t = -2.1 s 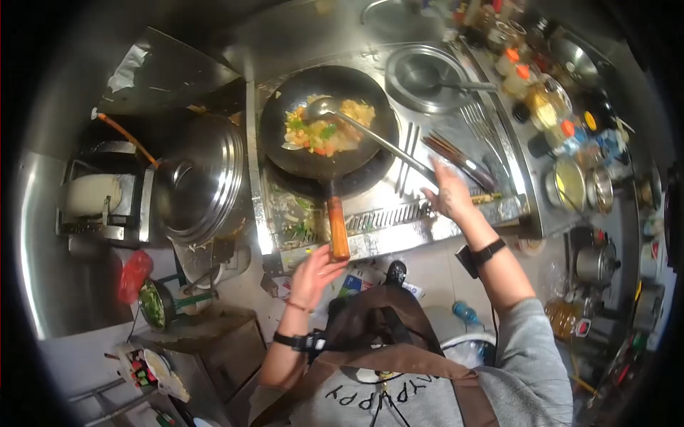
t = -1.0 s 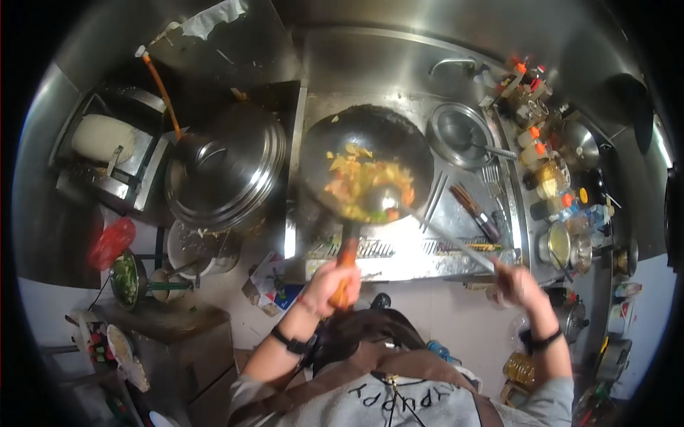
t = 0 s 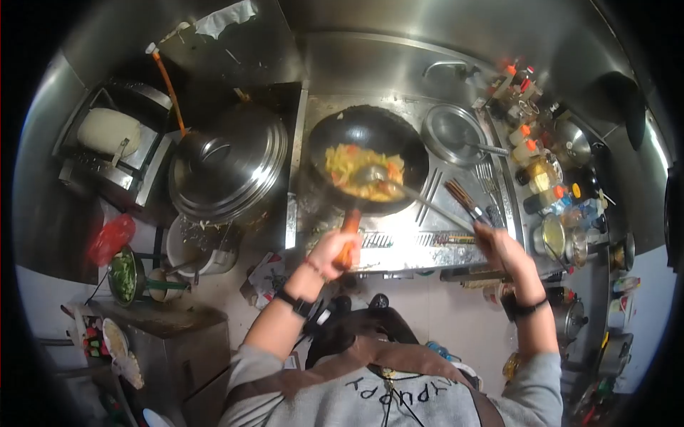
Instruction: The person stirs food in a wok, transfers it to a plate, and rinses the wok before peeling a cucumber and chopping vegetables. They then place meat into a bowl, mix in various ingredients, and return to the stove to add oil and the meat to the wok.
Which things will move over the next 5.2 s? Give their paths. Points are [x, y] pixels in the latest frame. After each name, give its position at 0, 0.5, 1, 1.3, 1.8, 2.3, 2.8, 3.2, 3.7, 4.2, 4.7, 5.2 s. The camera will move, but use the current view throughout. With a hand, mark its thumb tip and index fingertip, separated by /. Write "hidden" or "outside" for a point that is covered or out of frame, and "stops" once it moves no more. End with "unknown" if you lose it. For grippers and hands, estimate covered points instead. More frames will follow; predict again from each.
black wok with wooden handle: [368, 161] [375, 149] [374, 148] [366, 156] [373, 148] [375, 142] [375, 142] [375, 142] [370, 150] [371, 163] [374, 143] [374, 143]
long steel ladle with wooden grip: [425, 202] [439, 169] [385, 196] [431, 219] [446, 174] [441, 179] [405, 206] [414, 200] [405, 220] [435, 181] [442, 194] [421, 204]
stir-fried vegetables and meat: [363, 173] [376, 156] [364, 149] [362, 173] [374, 153] [373, 146] [364, 141] [370, 144] [367, 162] [382, 133] [369, 145] [369, 145]
left hand: [359, 238]/[353, 243] [369, 226]/[366, 229] [368, 236]/[364, 234] [351, 251]/[348, 252] [370, 233]/[368, 234] [358, 266]/[353, 273] [298, 292]/[297, 293] [318, 277]/[320, 278] [357, 243]/[355, 243] [349, 268]/[349, 266] [331, 264]/[329, 270] [278, 323]/[279, 325]
right hand: [482, 246]/[475, 231] [465, 233]/[464, 220] [407, 251]/[409, 231] [485, 264]/[478, 244] [475, 249]/[470, 236] [452, 233]/[458, 219] [423, 249]/[416, 246] [423, 254]/[421, 249] [454, 280]/[450, 255] [474, 243]/[476, 223] [459, 265]/[455, 250] [432, 257]/[431, 242]

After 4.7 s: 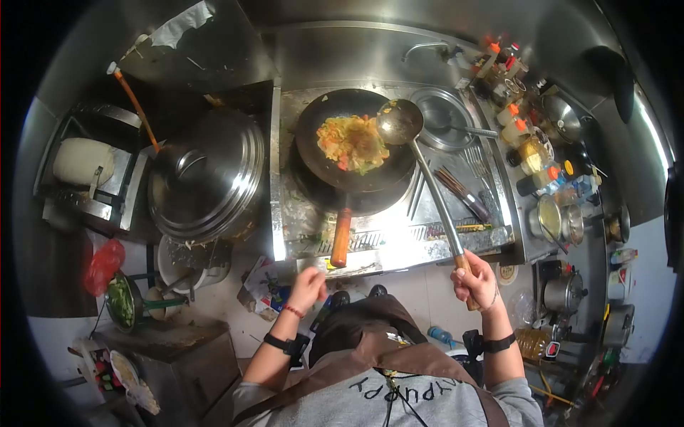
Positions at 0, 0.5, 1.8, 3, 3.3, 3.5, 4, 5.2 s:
long steel ladle with wooden grip: [435, 194] [413, 206] [411, 182] [423, 191] [437, 197] [421, 198] [405, 201] [398, 184]
left hand: [324, 274]/[323, 279] [279, 333]/[280, 334] [317, 266]/[333, 274] [352, 251]/[351, 261] [301, 263]/[305, 268] [284, 257]/[288, 260] [294, 255]/[298, 256] [296, 223]/[296, 206]
right hand: [458, 270]/[453, 252] [429, 259]/[426, 243] [421, 236]/[427, 217] [454, 276]/[453, 250] [461, 276]/[462, 253] [450, 271]/[451, 248] [439, 274]/[441, 249] [429, 241]/[433, 216]

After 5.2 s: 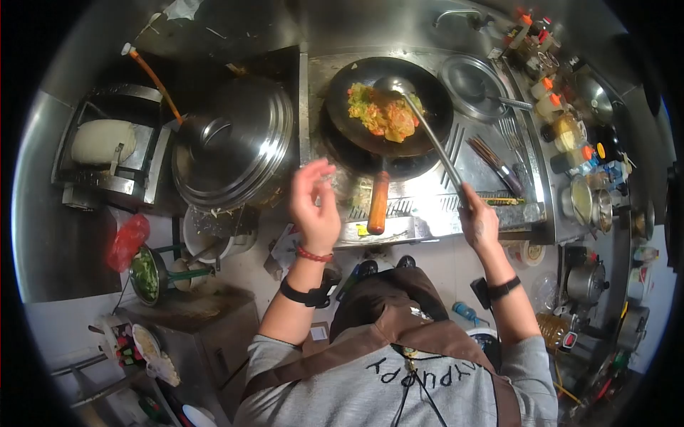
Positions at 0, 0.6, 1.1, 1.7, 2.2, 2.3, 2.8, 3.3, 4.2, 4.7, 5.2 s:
black wok with wooden handle: [389, 108] [389, 108] [389, 108] [389, 108] [391, 106] [391, 106] [380, 119] [381, 122] [375, 113] [234, 329] outside
long steel ladle with wooden grip: [436, 147] [437, 161] [437, 161] [437, 161] [433, 143] [451, 136] [456, 195] [485, 134] [375, 211] [312, 361] outside
stir-fried vegetables and meat: [385, 112] [385, 112] [385, 112] [385, 112] [385, 112] [387, 109] [384, 131] [387, 95] [360, 124] [238, 311] outside
left hand: [329, 183]/[329, 166] [400, 167]/[413, 157] [437, 199]/[445, 183] [377, 188]/[373, 184] [385, 193]/[387, 195] [385, 195]/[388, 196] [375, 228]/[371, 228] [374, 231]/[372, 230] [398, 213]/[390, 218] [336, 390]/[333, 390] outside
right hand: [465, 210]/[469, 184] [355, 291]/[341, 272] [360, 294]/[347, 269] [464, 222]/[473, 201] [454, 204]/[458, 186] [470, 198]/[469, 186] [514, 261]/[511, 243] [532, 222]/[525, 217] [458, 226]/[451, 223] [421, 278]/[402, 274] outside/[234, 426]

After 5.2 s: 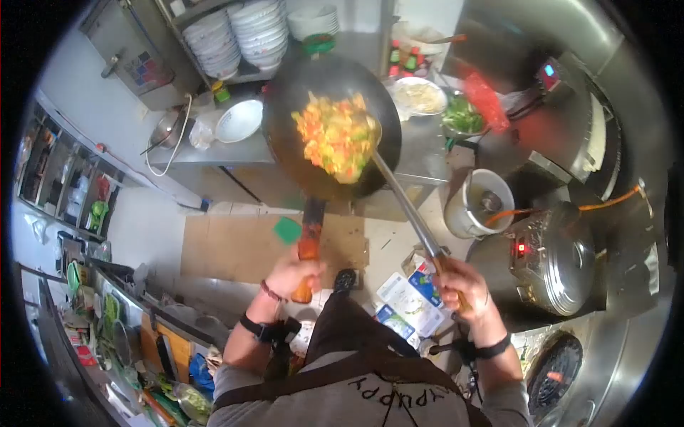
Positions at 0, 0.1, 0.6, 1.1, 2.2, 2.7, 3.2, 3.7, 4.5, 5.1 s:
black wok with wooden handle: [331, 128] [300, 105] [258, 87] [255, 92] [263, 78] [259, 70] [280, 57] [541, 276] [560, 387] [559, 381]
long steel ladle with wooden grip: [409, 211] [385, 183] [349, 149] [344, 115] [362, 151] [349, 137] [376, 162] [501, 305] [535, 402] [535, 402]
stir-fried vegetables and meat: [335, 136] [313, 119] [287, 105] [290, 108] [314, 125] stops
left hand: [321, 267]/[319, 256] [293, 236]/[292, 225] [259, 165]/[260, 153] [254, 159]/[256, 144] [263, 156]/[261, 142] [256, 156]/[256, 142] [273, 149]/[273, 137] [469, 321]/[479, 320] [538, 401]/[536, 402] [532, 391]/[532, 389]
right hand: [446, 277]/[437, 264] [411, 244]/[406, 233] [365, 198]/[367, 175] [360, 148]/[357, 126] [392, 187]/[383, 158] [376, 171]/[367, 145] [410, 219]/[408, 193] [507, 370]/[505, 354] outside outside

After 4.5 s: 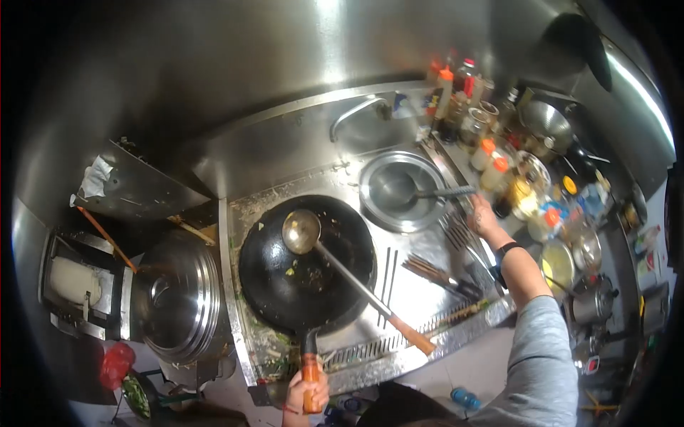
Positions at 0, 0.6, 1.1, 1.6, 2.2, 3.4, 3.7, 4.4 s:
long steel ladle with wooden grip: [359, 286] [359, 286] [359, 286] [359, 286] [359, 286] [291, 334] [320, 357] [288, 348]
steel water scoop with handle: [404, 192] [401, 204] [430, 207] [347, 276] [365, 239] hidden hidden [382, 212]
bamboo wok brush: [442, 278] [442, 278] [442, 278] [442, 278] [442, 278] [375, 253] [355, 245] [323, 257]
left hand: [310, 383]/[319, 369] [300, 394]/[298, 390] [304, 388]/[301, 390] [284, 395]/[284, 394] [304, 421]/[304, 411] [310, 392]/[314, 394] [324, 403]/[333, 404] [291, 397]/[298, 388]
right hand: [470, 219]/[473, 196] [429, 227]/[428, 229] [477, 277]/[479, 280] [417, 354]/[421, 340] [431, 310]/[430, 301] [395, 273]/[388, 248] [385, 267]/[373, 240] [337, 279]/[326, 256]

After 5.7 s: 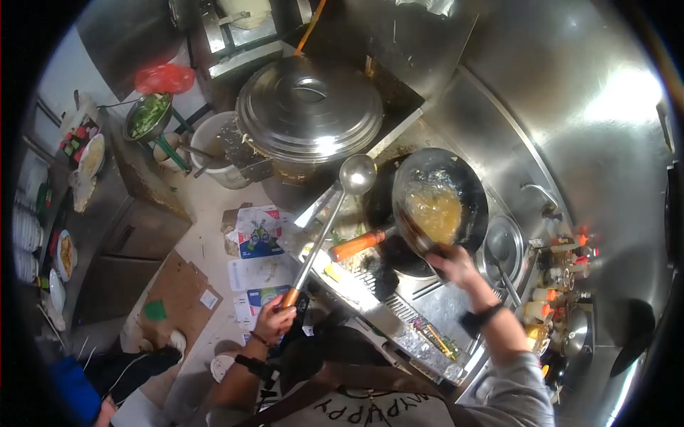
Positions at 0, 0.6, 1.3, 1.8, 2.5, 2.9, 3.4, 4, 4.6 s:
black wok with wooden handle: [439, 203] [440, 206] [436, 210] [437, 210] [437, 212] [436, 211] [449, 213] [471, 229] [471, 240]
long steel ladle with wooden grip: [321, 239] [338, 239] stops
bamboo wok brush: [425, 246] [461, 239] [444, 221] [445, 254] [424, 244] [462, 181] [486, 294] [461, 295] [451, 288]
left hand: [292, 310]/[294, 296] [348, 260]/[346, 248] [375, 295]/[379, 268] [375, 292]/[379, 269] [377, 295]/[378, 272] [380, 287]/[391, 276] [400, 307]/[404, 295] [399, 317]/[408, 300] [392, 320]/[397, 304]
right hand: [432, 256]/[433, 243] [468, 255]/[471, 242] [451, 240]/[456, 227] [462, 270]/[460, 251] [435, 257]/[431, 250] [483, 204]/[484, 193] [493, 321]/[496, 311] [460, 320]/[455, 311] [444, 309]/[466, 295]

